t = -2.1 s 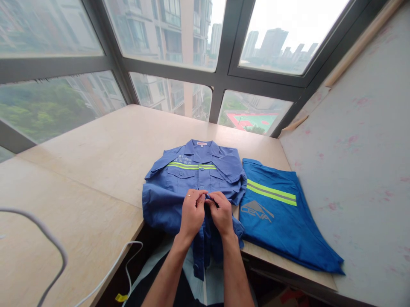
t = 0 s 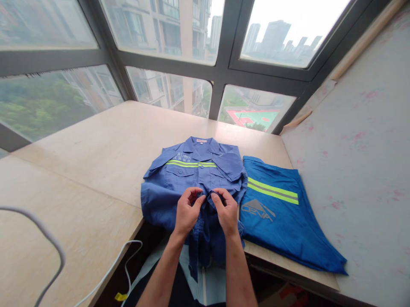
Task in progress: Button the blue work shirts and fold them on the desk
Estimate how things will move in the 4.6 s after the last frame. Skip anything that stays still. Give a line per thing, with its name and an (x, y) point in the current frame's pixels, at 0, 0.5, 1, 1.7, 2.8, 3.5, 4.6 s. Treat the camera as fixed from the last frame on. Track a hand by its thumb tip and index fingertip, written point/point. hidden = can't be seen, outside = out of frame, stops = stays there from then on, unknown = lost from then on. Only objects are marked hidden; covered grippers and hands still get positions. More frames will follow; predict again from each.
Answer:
purplish-blue work shirt with reflective stripes: (195, 185) (193, 187) (193, 188) (192, 190) (196, 194) (196, 196) (195, 201)
left hand: (204, 196)/(202, 191) (180, 190)/(180, 186) (200, 194)/(200, 184) (204, 196)/(203, 187) (201, 194)/(205, 196) (180, 186)/(183, 186) (198, 193)/(201, 192)
right hand: (214, 194)/(211, 193) (241, 193)/(242, 195) (208, 195)/(197, 182) (208, 191)/(206, 187) (211, 193)/(207, 188) (239, 190)/(240, 188) (209, 204)/(193, 199)

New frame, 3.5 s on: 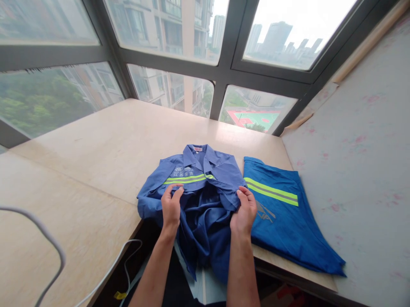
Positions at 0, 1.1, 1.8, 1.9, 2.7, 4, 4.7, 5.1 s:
purplish-blue work shirt with reflective stripes: (197, 196) (198, 200) (198, 201) (199, 201) (198, 202) (200, 205) (205, 207) (167, 192)
left hand: (181, 186)/(184, 186) (199, 193)/(202, 192) (210, 198)/(210, 194) (213, 198)/(211, 194) (209, 201)/(209, 210) (193, 195)/(190, 206) (182, 186)/(180, 182) (122, 112)/(119, 111)
right hand: (240, 191)/(241, 188) (210, 205)/(195, 200) (217, 197)/(213, 194) (218, 196)/(214, 193) (219, 194)/(213, 191) (225, 192)/(223, 189) (258, 193)/(260, 189) (256, 192)/(255, 189)

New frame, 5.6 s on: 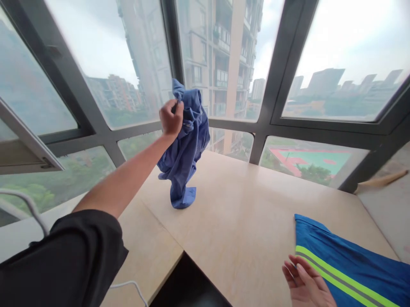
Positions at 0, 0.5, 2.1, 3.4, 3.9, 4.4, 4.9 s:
purplish-blue work shirt with reflective stripes: (184, 141) (188, 178) stops
bright blue work shirt with reflective stripes: (346, 271) (346, 271) (322, 264) (295, 225) (286, 223) (281, 224) (279, 226)
left hand: (182, 106)/(183, 111) (196, 185)/(195, 180) unknown

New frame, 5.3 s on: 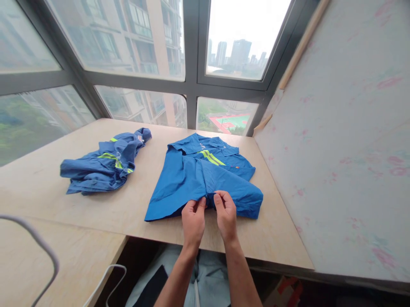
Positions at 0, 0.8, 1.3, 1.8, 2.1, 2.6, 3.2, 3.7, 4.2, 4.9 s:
bright blue work shirt with reflective stripes: (204, 176) (204, 182) (204, 182) (205, 185) (204, 186) (205, 186) (207, 190) (208, 193) stops
left hand: (205, 198)/(207, 201) (204, 205)/(205, 212) (195, 203)/(194, 207) (160, 207)/(153, 208) (197, 205)/(190, 193) (199, 198)/(204, 192) (199, 209)/(210, 203) (196, 208)/(206, 201) (203, 209)/(210, 201) (196, 207)/(205, 207)
right hand: (217, 194)/(213, 196) (211, 200)/(209, 202) (220, 202)/(217, 203) (241, 200)/(238, 200) (235, 203)/(230, 203) (239, 205)/(237, 200) (211, 206)/(207, 202) (211, 208)/(209, 210) stops

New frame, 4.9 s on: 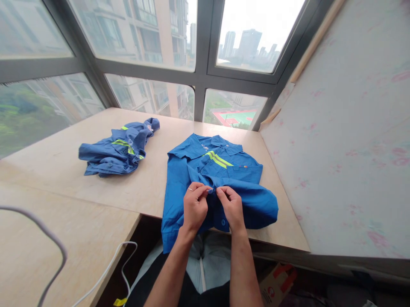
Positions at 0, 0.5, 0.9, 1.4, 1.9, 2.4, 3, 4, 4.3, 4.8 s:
bright blue work shirt with reflective stripes: (215, 180) (215, 180) (215, 180) (215, 181) (216, 182) (215, 182) (216, 187) (213, 195) (216, 197) (216, 197)
left hand: (205, 189)/(213, 190) (180, 182)/(185, 184) (210, 193)/(207, 185) (205, 191)/(209, 186) (208, 190)/(213, 186) (210, 190)/(216, 187) (184, 183)/(184, 180) (205, 192)/(209, 184) (210, 194)/(214, 187) (210, 193)/(215, 187)
right hand: (218, 189)/(216, 193) (243, 187)/(241, 190) (233, 191)/(236, 203) (242, 186)/(244, 191) (216, 193)/(211, 187) (220, 189)/(215, 187) (237, 187)/(236, 186) (251, 190)/(251, 188) (219, 193)/(213, 190) (221, 190)/(217, 190)

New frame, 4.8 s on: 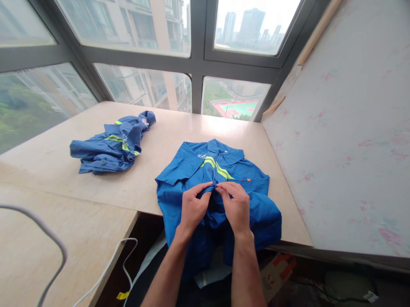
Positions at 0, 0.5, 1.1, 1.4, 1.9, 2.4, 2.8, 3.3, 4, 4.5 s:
bright blue work shirt with reflective stripes: (215, 194) (215, 195) (216, 195) (216, 196) (214, 197) (210, 199) (212, 202) (209, 204) stops
left hand: (209, 190)/(214, 183) (203, 184)/(202, 180) (183, 184)/(186, 181) (196, 190)/(202, 184) (216, 195)/(219, 183) (208, 189)/(213, 183) (188, 182)/(193, 181) (182, 181)/(186, 178) (181, 179)/(184, 176) (213, 190)/(214, 180)
right hand: (220, 186)/(216, 186) (238, 183)/(235, 183) (246, 186)/(245, 180) (218, 184)/(211, 173) (219, 185)/(212, 181) (218, 185)/(212, 179) (232, 182)/(229, 177) (217, 185)/(207, 178) (214, 180)/(213, 175) (219, 181)/(218, 182)

